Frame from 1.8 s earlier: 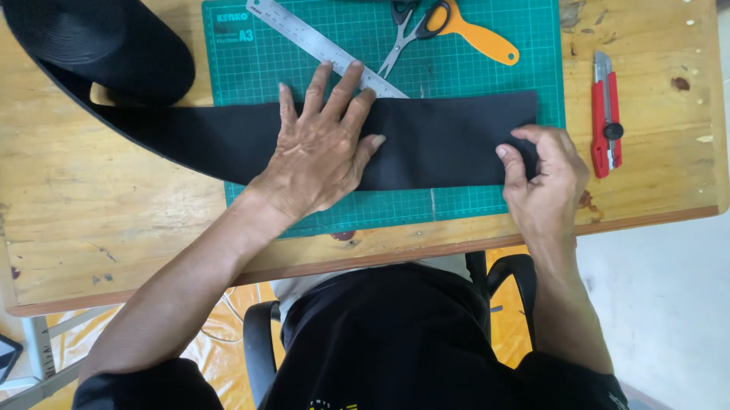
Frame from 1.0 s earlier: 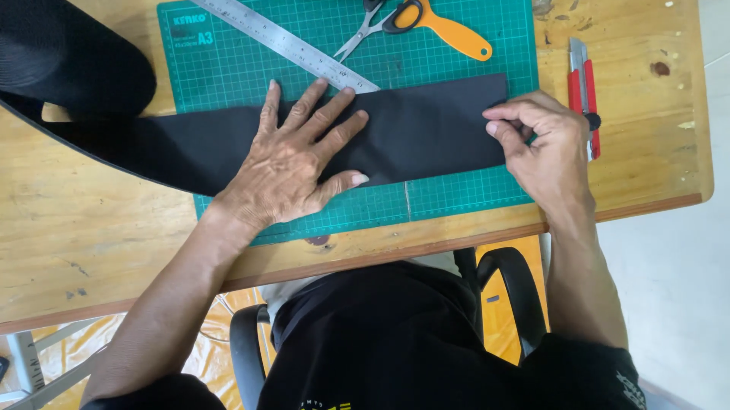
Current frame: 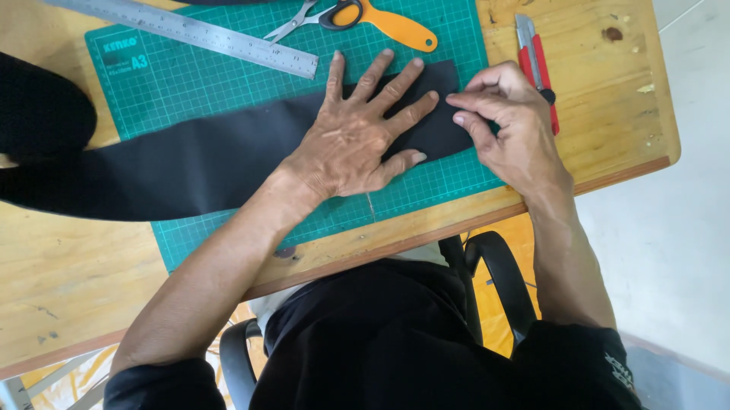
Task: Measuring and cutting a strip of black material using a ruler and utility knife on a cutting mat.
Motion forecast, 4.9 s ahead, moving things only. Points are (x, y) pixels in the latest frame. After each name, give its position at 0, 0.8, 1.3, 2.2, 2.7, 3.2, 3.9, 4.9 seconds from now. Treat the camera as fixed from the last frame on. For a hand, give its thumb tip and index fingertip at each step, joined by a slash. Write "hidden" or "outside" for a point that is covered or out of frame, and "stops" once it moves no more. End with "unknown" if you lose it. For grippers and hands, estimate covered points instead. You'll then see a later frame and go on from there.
black material strip: (291, 142) (307, 135) (312, 127) (320, 124) (319, 126) (320, 126) (319, 126) (314, 128)
left hand: (424, 157)/(436, 94) (450, 153)/(459, 79) (452, 149)/(462, 76) (455, 143)/(474, 93) (448, 145)/(464, 86) (461, 143)/(461, 103) (460, 143)/(458, 104) (458, 146)/(449, 60)
right hand: (457, 109)/(449, 96) (471, 139)/(470, 129) (472, 136)/(472, 126) (487, 133)/(477, 124) (496, 139)/(476, 133) (488, 135)/(477, 131) (500, 138)/(474, 133) (469, 133)/(472, 139)

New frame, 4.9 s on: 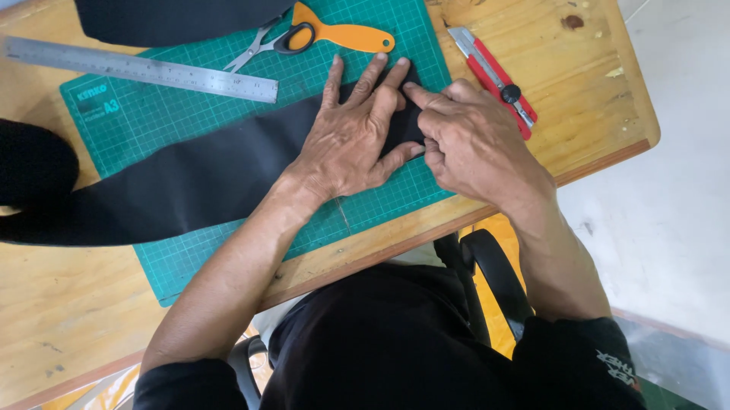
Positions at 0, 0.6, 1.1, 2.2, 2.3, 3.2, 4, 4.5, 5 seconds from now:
black material strip: (279, 148) (257, 164) (257, 163) (257, 165) (258, 165) (257, 164) (262, 161) (264, 160) (239, 168)
left hand: (424, 151)/(403, 67) (314, 196)/(322, 136) (245, 213)/(239, 155) (225, 210)/(233, 165) (225, 208)/(233, 166) (238, 217)/(228, 166) (239, 220)/(230, 166) (248, 218)/(234, 164) (359, 175)/(324, 132)
right hand: (433, 136)/(438, 142) (426, 137)/(435, 146) (425, 135)/(433, 145) (420, 141)/(429, 138) (422, 142)/(430, 138) (425, 136)/(427, 132) (430, 130)/(426, 135) (432, 133)/(419, 121) (433, 131)/(420, 123)

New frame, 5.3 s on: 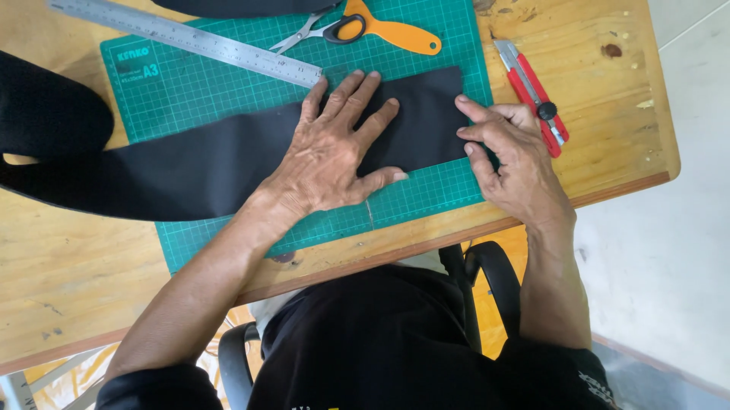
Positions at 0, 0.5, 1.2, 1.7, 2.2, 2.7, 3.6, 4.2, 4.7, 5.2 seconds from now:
black material strip: (279, 150) (279, 153) (298, 144) (304, 145) (305, 145) (305, 145) (300, 145) (299, 148) (286, 151) (296, 148)
left hand: (404, 175)/(393, 103) (404, 176)/(396, 104) (460, 154)/(445, 104) (457, 154)/(447, 107) (458, 155)/(445, 108) (457, 155)/(448, 103) (456, 156)/(451, 102) (450, 140)/(452, 100) (376, 154)/(382, 114) (305, 180)/(318, 134)
right hand: (469, 142)/(457, 132) (468, 144)/(459, 132) (468, 142)/(463, 135) (483, 138)/(466, 135) (482, 138)/(465, 137) (469, 145)/(465, 139) (463, 141)/(465, 141) (472, 134)/(462, 130) (480, 137)/(466, 140) (487, 108)/(465, 99)

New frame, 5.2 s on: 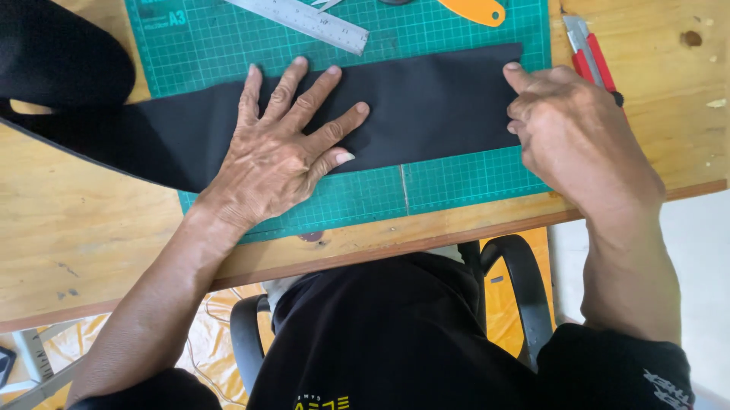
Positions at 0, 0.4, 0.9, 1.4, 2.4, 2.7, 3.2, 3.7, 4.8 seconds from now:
black material strip: (336, 120) (333, 124) (332, 126) (341, 123) (332, 125) (333, 122) (332, 125) (331, 125) (324, 128)
left hand: (347, 157)/(363, 106) (331, 160)/(349, 109) (324, 173)/(339, 115) (318, 169)/(332, 120) (304, 174)/(314, 112) (303, 172)/(312, 114) (304, 176)/(308, 114) (304, 179)/(302, 116) (302, 178)/(300, 119)
right hand: (551, 92)/(527, 80) (539, 113)/(528, 83) (525, 126)/(520, 83) (522, 114)/(513, 120) (523, 120)/(515, 114) (524, 117)/(514, 114) (524, 120)/(517, 116) (526, 121)/(518, 114) (425, 68)/(432, 65)

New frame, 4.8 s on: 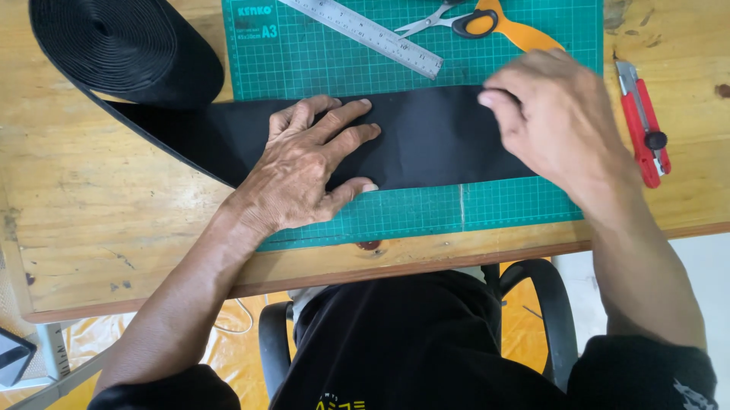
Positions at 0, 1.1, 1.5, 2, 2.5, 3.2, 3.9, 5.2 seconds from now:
steel ruler: (356, 26) (343, 26) (346, 60) (363, 122) stops
left hand: (372, 187)/(376, 131) (371, 188)/(374, 131) (369, 188)/(372, 131) (354, 172)/(363, 123) (372, 181)/(360, 133) (368, 183)/(362, 106) stops
right hand: (492, 95)/(498, 93) (404, 67)/(416, 57) (406, 113)/(394, 75) (392, 196)/(395, 165) (406, 167)/(404, 128) (367, 218)/(407, 126) (368, 227)/(407, 125) (369, 239)/(407, 124)

